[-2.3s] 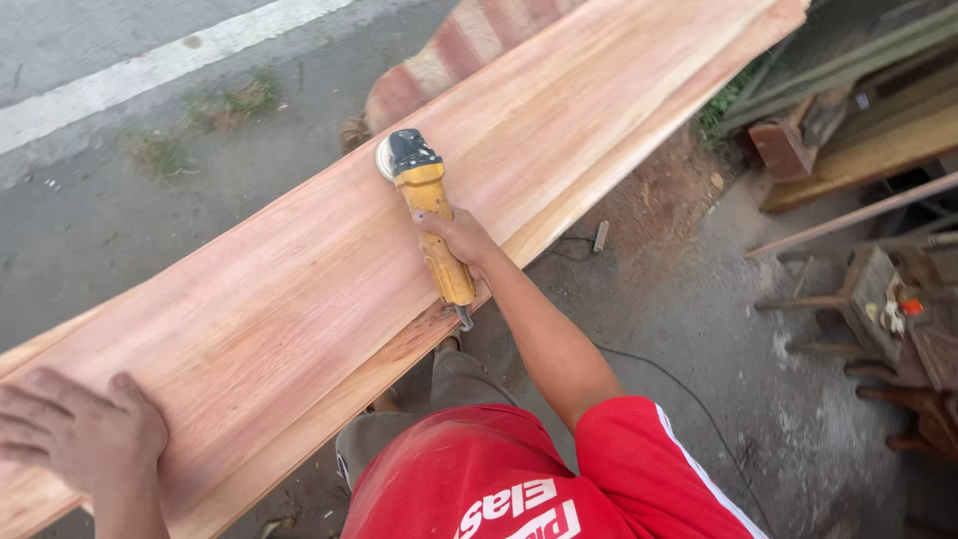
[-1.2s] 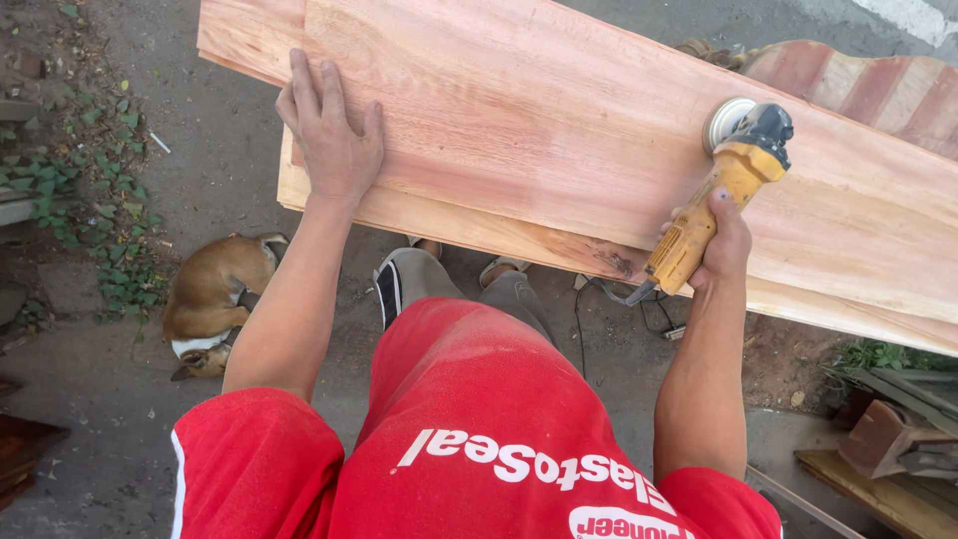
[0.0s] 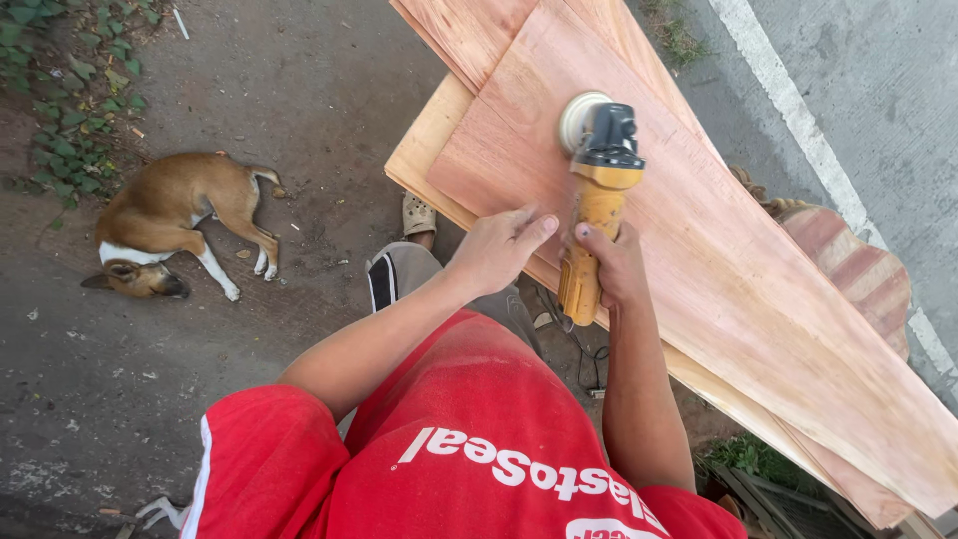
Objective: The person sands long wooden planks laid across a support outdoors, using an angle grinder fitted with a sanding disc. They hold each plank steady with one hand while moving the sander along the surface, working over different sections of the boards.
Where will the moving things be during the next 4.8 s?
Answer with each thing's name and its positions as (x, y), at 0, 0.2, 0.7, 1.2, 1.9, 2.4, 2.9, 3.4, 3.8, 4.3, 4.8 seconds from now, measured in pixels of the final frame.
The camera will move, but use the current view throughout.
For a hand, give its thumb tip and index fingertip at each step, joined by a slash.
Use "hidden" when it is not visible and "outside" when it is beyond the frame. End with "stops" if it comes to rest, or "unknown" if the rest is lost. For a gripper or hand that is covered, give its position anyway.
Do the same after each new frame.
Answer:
yellow angle grinder with sanding disc: (599, 202) (555, 163) (557, 155) (559, 203) (666, 290) (749, 367) (622, 318) (589, 331) (644, 363) (545, 312) (590, 368)
long wide pinkish wooden plank: (696, 269) (696, 269) (696, 269) (696, 269) (696, 269) (758, 279) (686, 263) (668, 290) (677, 305) (630, 283) (617, 294)
left hand: (552, 224)/(533, 209) (553, 168)/(563, 198) (554, 153)/(567, 190) (555, 210)/(559, 233) (667, 289)/(661, 312) (682, 237)/(651, 226) (536, 134)/(511, 122) (487, 230)/(479, 214) (472, 198)/(488, 169) (505, 192)/(543, 157) (512, 210)/(528, 196)
right hand: (581, 229)/(576, 225) (546, 196)/(544, 183) (547, 182)/(546, 173) (547, 233)/(547, 222) (659, 313)/(653, 298) (736, 378)/(727, 368) (601, 330)/(599, 323) (570, 342)/(575, 331) (631, 365)/(624, 360) (530, 324)/(537, 321) (576, 371)/(575, 361)

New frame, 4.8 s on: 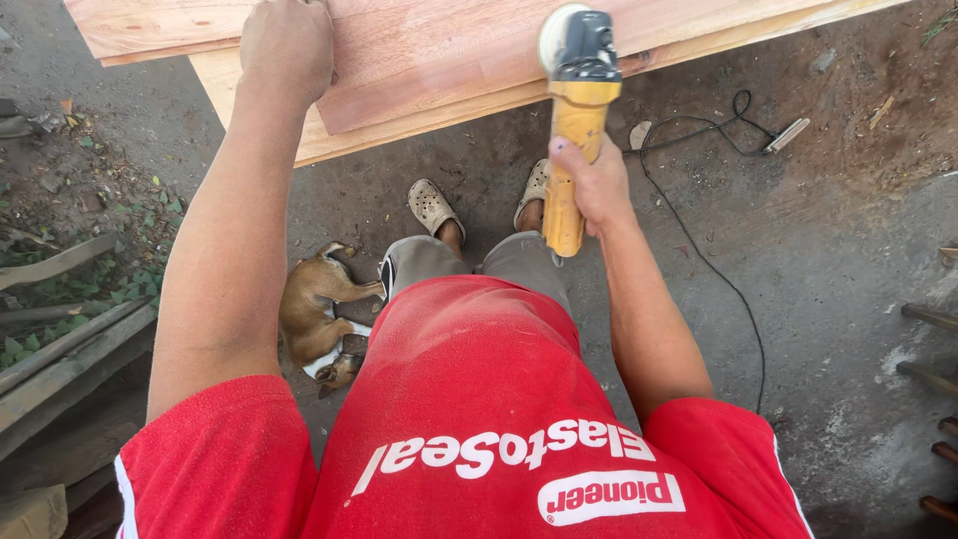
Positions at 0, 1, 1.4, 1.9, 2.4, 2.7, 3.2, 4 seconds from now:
yellow angle grinder with sanding disc: (576, 123) (491, 145) (619, 94) (534, 43) (424, 10) outside outside outside
long wide pinkish wooden plank: (636, 22) (622, 18) (566, 16) outside outside outside outside outside
left hand: (325, 67)/(313, 33) (318, 33)/(305, 15) (328, 52)/(297, 17) (326, 77)/outside (265, 86)/outside (238, 93)/outside (291, 101)/outside (277, 118)/(131, 18)
right hand: (557, 143)/(557, 134) (477, 175)/(488, 157) (597, 110)/(597, 108) (514, 66)/(522, 59) (410, 41)/(416, 30) outside/(470, 1) outside outside

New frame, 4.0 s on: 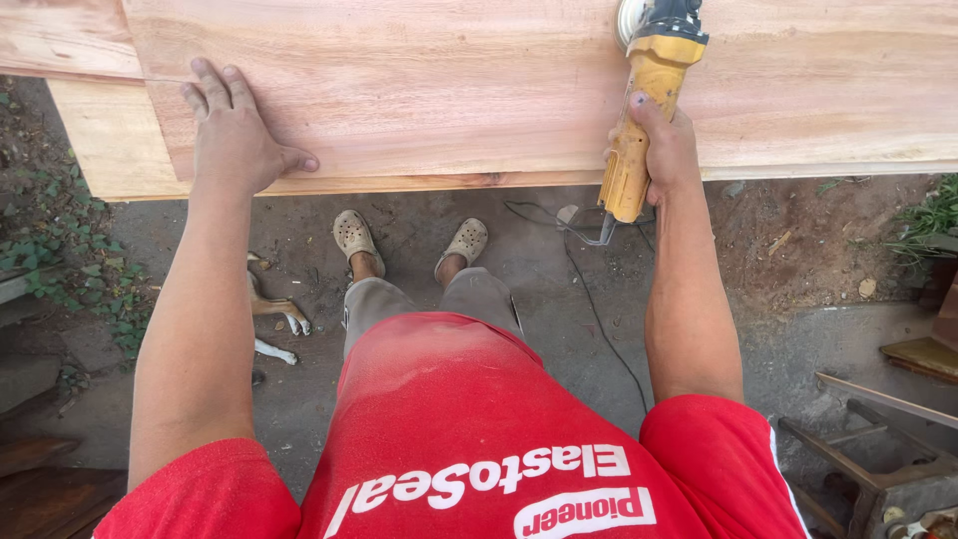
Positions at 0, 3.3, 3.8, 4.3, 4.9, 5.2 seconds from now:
yellow angle grinder with sanding disc: (648, 99) (228, 161) (328, 138) (315, 118) (275, 107) (242, 57)
long wide pinkish wooden plank: (554, 82) hidden (498, 1) stops
right hand: (626, 103)/(622, 109) (208, 187)/(237, 180) (314, 158)/(326, 149) (320, 155)/(326, 148) (282, 138)/(289, 126) (254, 93)/(268, 90)

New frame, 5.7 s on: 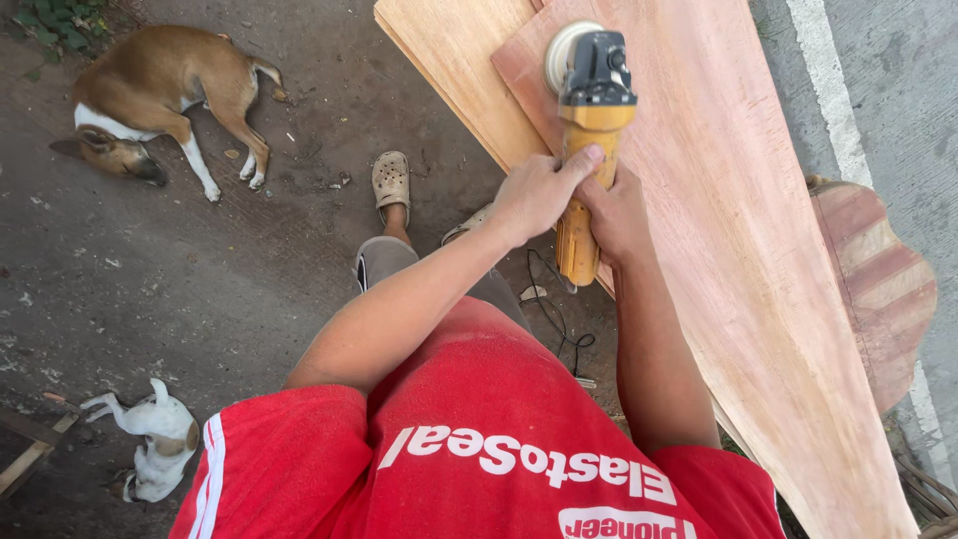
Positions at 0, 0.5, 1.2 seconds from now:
yellow angle grinder with sanding disc: (588, 145) (639, 189) (641, 159)
long wide pinkish wooden plank: (718, 240) (723, 245) (735, 251)
left hand: (595, 152)/(575, 194) (509, 58)/(504, 43) (508, 57)/(505, 42)
right hand: (576, 177)/(573, 167) (615, 206)/(614, 200) (610, 175)/(606, 174)

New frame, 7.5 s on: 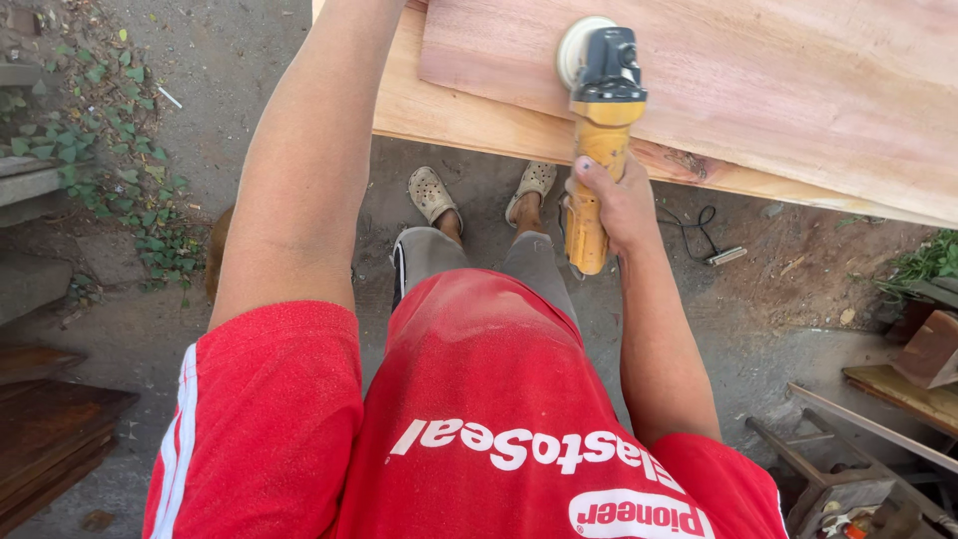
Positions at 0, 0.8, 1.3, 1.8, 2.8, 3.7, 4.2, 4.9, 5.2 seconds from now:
yellow angle grinder with sanding disc: (600, 139) (616, 176) (761, 218) (856, 239) (677, 152) (520, 47) (553, 50) (764, 127) (828, 152)
long wide pinkish wooden plank: hidden hidden (764, 126) (860, 154) (785, 56) (745, 14) (745, 14) (862, 77) (845, 75)
right hand: (582, 164)/(581, 157) (594, 195)/(593, 185) (745, 232)/(735, 223) (840, 248)/(822, 243) (670, 178)/(662, 169) (522, 89)/(529, 78) (550, 91)/(552, 83) (751, 151)/(736, 145) (818, 172)/(798, 167)

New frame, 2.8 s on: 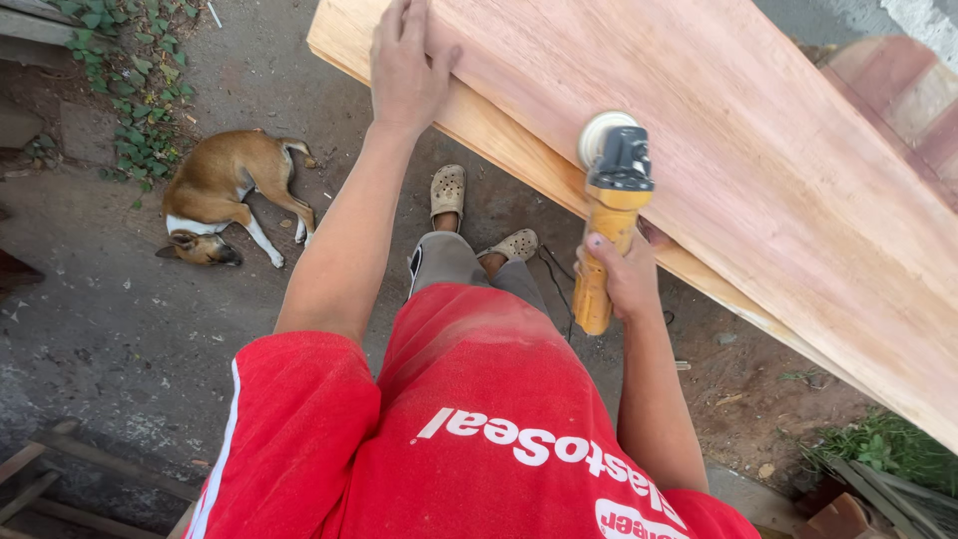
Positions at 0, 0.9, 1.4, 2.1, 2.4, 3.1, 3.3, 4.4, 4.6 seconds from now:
yellow angle grinder with sanding disc: (611, 217) (494, 64) (522, 78) (690, 223) (744, 271) (716, 209) (795, 269) (779, 369) (710, 321)
long wide pinkish wooden plank: (711, 157) (687, 108) (687, 108) (772, 201) (763, 198) (792, 207) (772, 201) (776, 254) (774, 256)
left hand: (456, 50)/outside outside outside (580, 34)/outside (572, 32)/outside (562, 34)/outside (556, 33)/outside (676, 170)/(671, 89) (678, 162)/(676, 92)
right hand: (596, 237)/(596, 230) (481, 98)/(497, 97) (505, 110)/(516, 110) (671, 238)/(665, 232) (729, 283)/(717, 277) (702, 229)/(694, 221) (780, 276)/(764, 271) (764, 369)/(754, 358) (698, 342)/(695, 330)

